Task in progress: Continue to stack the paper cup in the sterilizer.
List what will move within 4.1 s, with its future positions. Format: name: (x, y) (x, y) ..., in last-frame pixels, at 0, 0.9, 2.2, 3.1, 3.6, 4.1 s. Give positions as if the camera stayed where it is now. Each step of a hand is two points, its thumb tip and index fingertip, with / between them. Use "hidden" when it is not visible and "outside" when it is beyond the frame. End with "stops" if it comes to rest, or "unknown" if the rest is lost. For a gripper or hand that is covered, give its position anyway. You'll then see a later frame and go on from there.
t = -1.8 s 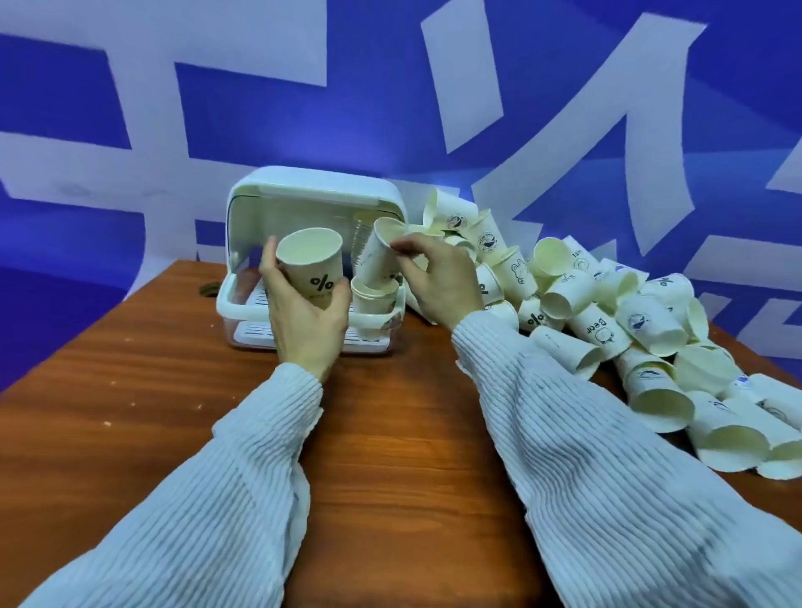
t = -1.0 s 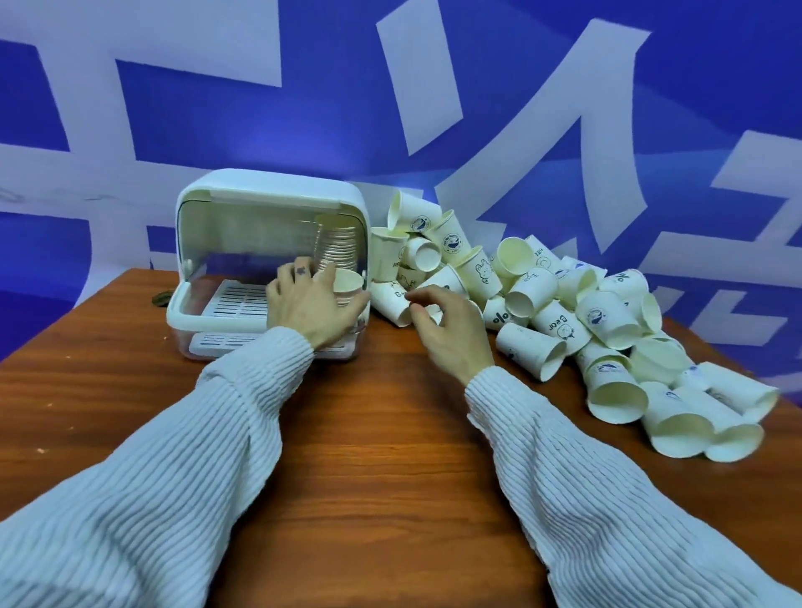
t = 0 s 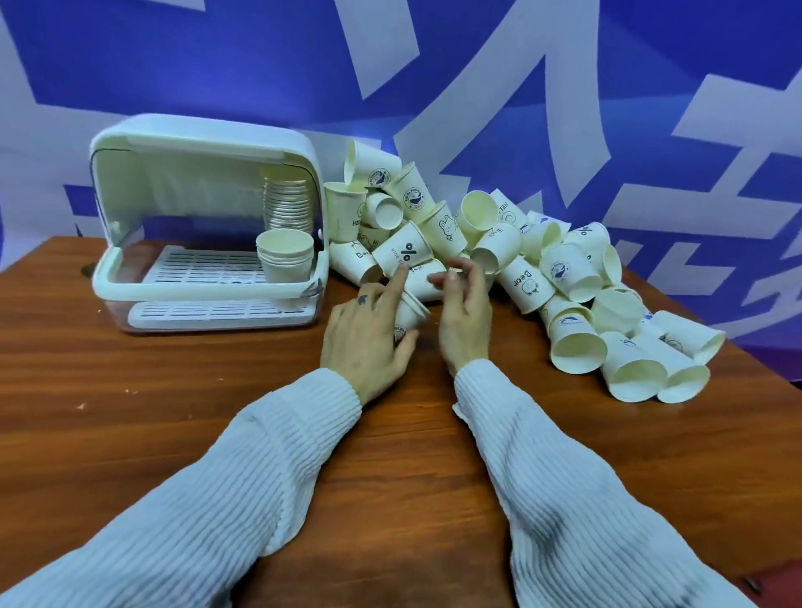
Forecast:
white paper cup with small print: (403, 313) (185, 170) (288, 240) hidden hidden hidden
white paper cup with percent sign: (402, 249) (292, 195) hidden hidden hidden hidden
white paper cup with colorful logo: (426, 278) (426, 278) (426, 278) (357, 301) (337, 309) (309, 291)
white paper cup with black lettering: (355, 262) (355, 262) (355, 262) (355, 262) (362, 268) (365, 292)
left hand: (415, 332)/(400, 264) (226, 170)/(142, 145) (324, 247)/(280, 222) (366, 322)/(352, 259) (350, 317)/(320, 256) (328, 291)/(273, 238)
right hand: (449, 278)/(442, 268) (316, 199)/(311, 184) (348, 274)/(356, 256) (394, 257)/(378, 262) (359, 280)/(386, 260) (364, 304)/(384, 243)

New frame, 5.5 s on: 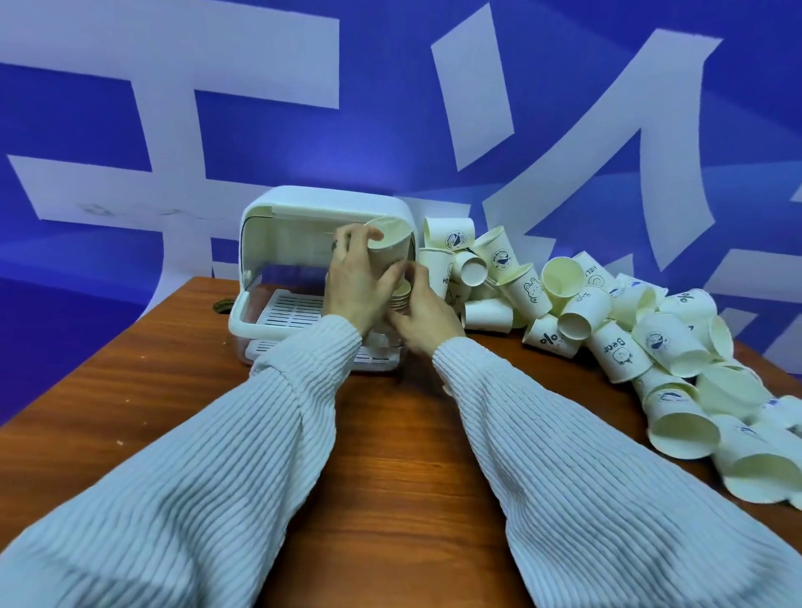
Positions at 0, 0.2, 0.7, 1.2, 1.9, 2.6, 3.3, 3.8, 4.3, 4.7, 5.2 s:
white paper cup with colorful logo: (388, 244) (395, 266) (398, 289) hidden hidden hidden hidden hidden hidden hidden hidden
white paper cup with blue logo: (679, 421) (679, 421) (679, 421) (680, 420) (680, 419) (378, 263) (347, 246) (388, 281) hidden hidden hidden
white paper cup with blue logo: (753, 461) (753, 461) (753, 461) (753, 461) (746, 467) (466, 263) (386, 281) hidden hidden hidden hidden
left hand: (400, 262)/(377, 235) (402, 282)/(395, 251) (414, 304)/(398, 262) (626, 393)/(623, 363) (660, 392)/(650, 384) (350, 250)/(352, 250) (317, 224)/(330, 232) (366, 272)/(353, 272) (523, 303)/(520, 289) (712, 396)/(701, 377) (726, 406)/(723, 401)
right hand: (378, 305)/(408, 265) (393, 306)/(413, 257) (414, 322)/(414, 267) (624, 399)/(613, 368) (775, 442)/(764, 432) (499, 277)/(494, 262) (406, 275)/(403, 278) (448, 294)/(444, 290) (527, 330)/(518, 337) (733, 405)/(715, 399) outside

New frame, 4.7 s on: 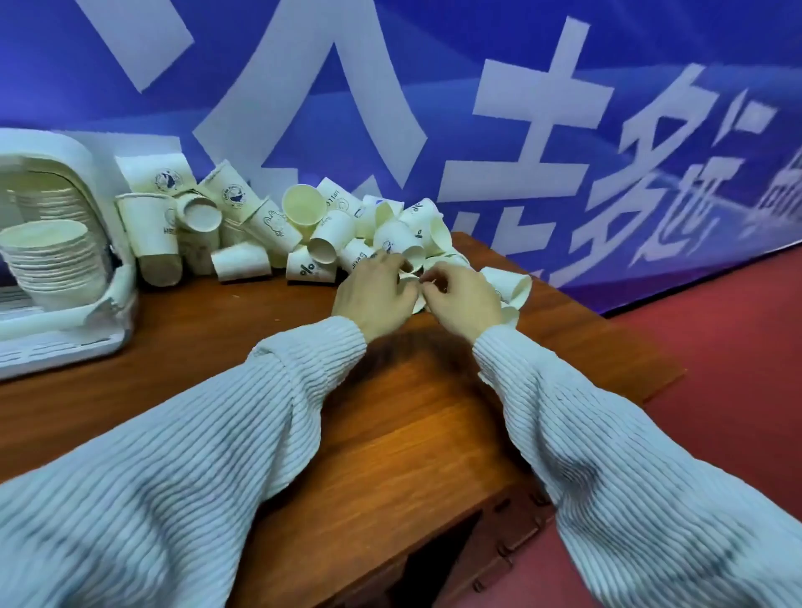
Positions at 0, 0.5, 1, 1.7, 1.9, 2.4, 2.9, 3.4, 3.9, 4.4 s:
white printed paper cup: (505, 315) (483, 321) (430, 280) (46, 178) (37, 206) (44, 241) hidden hidden hidden hidden
white paper cup with blue logo: (444, 280) (448, 281) (393, 244) outside outside outside (52, 227) hidden hidden hidden
white paper cup with Dear print: (357, 255) (357, 255) (357, 255) (357, 255) (357, 255) (357, 255) (357, 255) (357, 255) (371, 258) (336, 269)
left hand: (412, 281)/(408, 268) (437, 287)/(437, 283) (387, 234)/(383, 238) outside outside outside (63, 245)/(54, 224) (366, 298)/(358, 279) (367, 297)/(380, 253) (348, 300)/(322, 256)
right hand: (428, 283)/(420, 282) (497, 314)/(489, 306) (451, 255)/(450, 259) (92, 166)/(86, 151) (72, 181)/(64, 173) (85, 200)/(89, 203) (180, 225)/(181, 222) (406, 287)/(402, 273) (416, 289)/(418, 279) (415, 286)/(410, 291)

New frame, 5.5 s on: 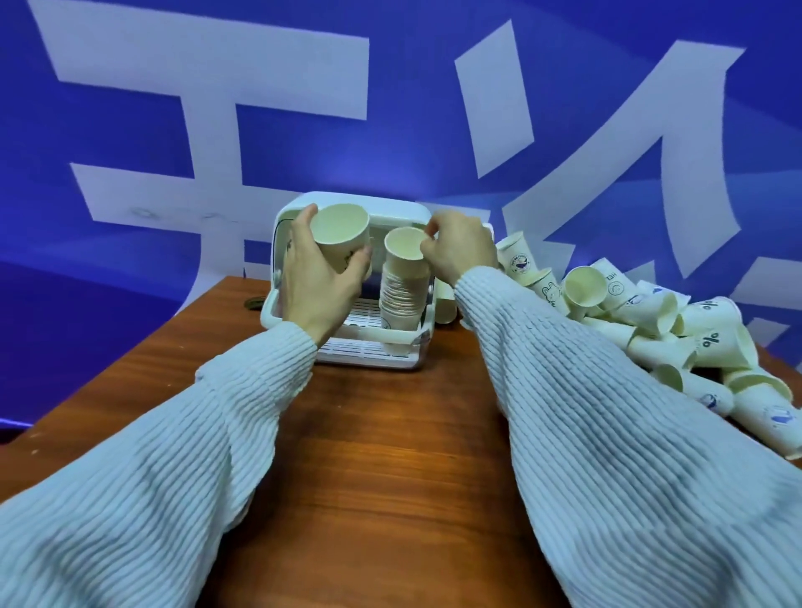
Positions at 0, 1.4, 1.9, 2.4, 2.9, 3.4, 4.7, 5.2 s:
white paper cup with Dear print: (340, 236) hidden hidden (465, 402) (377, 256) (344, 236) hidden hidden
white paper cup with small print: (660, 352) (660, 352) (662, 354) (658, 375) (476, 242) (408, 257) hidden hidden
right hand: (436, 242)/(431, 238) (602, 337)/(597, 327) (622, 398)/(638, 376) (672, 361)/(673, 366) (505, 250)/(511, 234) (440, 250)/(432, 244) (589, 335)/(578, 329) outside

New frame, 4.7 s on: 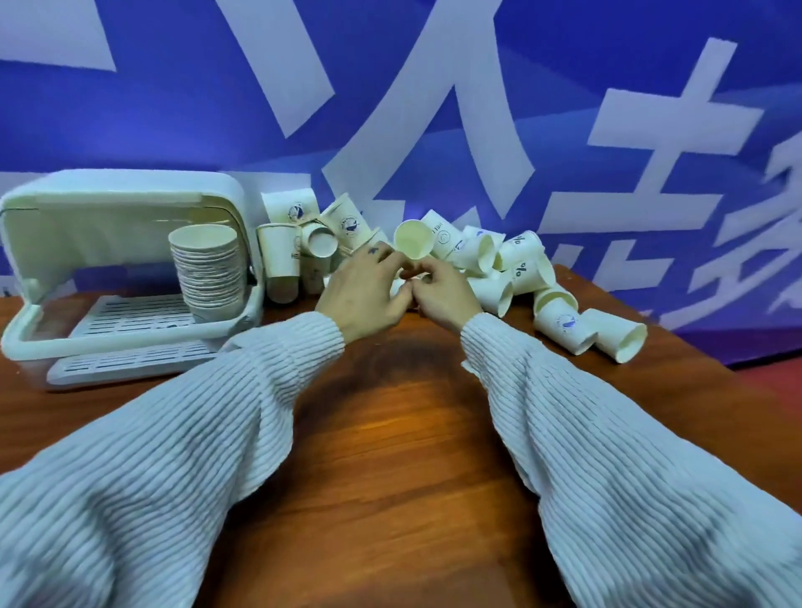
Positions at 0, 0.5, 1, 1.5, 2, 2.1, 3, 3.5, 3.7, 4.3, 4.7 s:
white paper cup with blue logo: (565, 326) (565, 326) (575, 327) (501, 269) (283, 168) (197, 145) (152, 194) hidden hidden hidden hidden
white paper cup with cartoon drawing: (613, 335) (613, 335) (627, 336) (578, 301) (386, 215) (325, 197) (204, 251) hidden hidden hidden hidden
white paper cup with percent sign: (410, 293) (410, 293) (410, 293) (410, 293) (410, 293) (410, 293) (410, 293) (410, 293) (410, 293) (404, 293) (367, 314)
left hand: (408, 287)/(404, 276) (563, 343)/(546, 312) (555, 321)/(555, 307) (490, 262)/(490, 254) (258, 170)/(264, 160) (170, 145)/(172, 141) (140, 179)/(146, 174) (233, 268)/(223, 227) (287, 284)/(282, 245) (347, 344)/(344, 309) (352, 339)/(326, 300)
right hand: (409, 287)/(399, 284) (636, 335)/(640, 300) (653, 337)/(651, 330) (613, 296)/(611, 301) (423, 206)/(423, 223) (363, 189)/(362, 201) (224, 231)/(221, 238) (257, 255)/(243, 257) (335, 278)/(329, 265) (403, 315)/(421, 276) (358, 337)/(384, 309)

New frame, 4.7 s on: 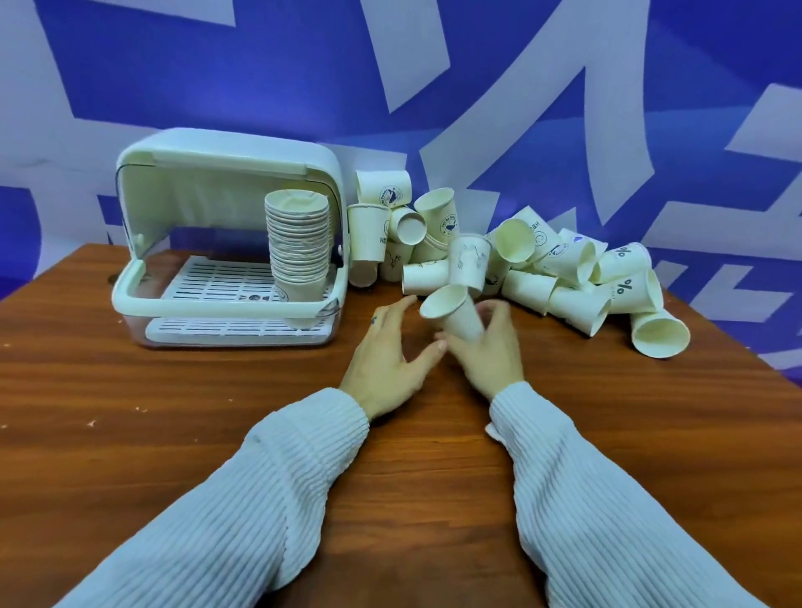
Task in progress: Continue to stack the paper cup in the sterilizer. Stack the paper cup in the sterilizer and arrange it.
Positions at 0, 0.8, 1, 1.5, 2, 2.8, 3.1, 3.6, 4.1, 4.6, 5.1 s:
white paper cup with percent sign: (452, 313) (401, 320) (354, 246) (199, 164) (381, 272) (382, 252) (386, 247) (380, 257) (373, 263) (329, 279) (193, 240)
white paper cup with rabbit drawing: (467, 263) (477, 318) (444, 260) (295, 141) (418, 311) (418, 328) (418, 328) (418, 328) (418, 328) (375, 344) (275, 249)
stack of nested white paper cups: (299, 244) (299, 244) (299, 244) (299, 244) (299, 244) (297, 242) (245, 238) (243, 231) (264, 239) (255, 247) (255, 247)
left hand: (442, 342)/(417, 294) (420, 322)/(378, 273) (384, 261)/(312, 203) (240, 166)/(155, 143) (399, 287)/(374, 228) (321, 253)/(264, 207) (274, 225)/(211, 203) (270, 221)/(215, 198) (289, 225)/(202, 189) (332, 315)/(329, 224) (233, 254)/(139, 202)
right hand: (440, 337)/(471, 311) (489, 321)/(500, 301) (466, 272)/(469, 264) (328, 155)/(320, 140) (443, 258)/(430, 223) (413, 273)/(413, 271) (415, 270)/(413, 268) (408, 279)/(408, 280) (402, 280)/(403, 284) (350, 299)/(351, 293) (294, 238)/(297, 224)

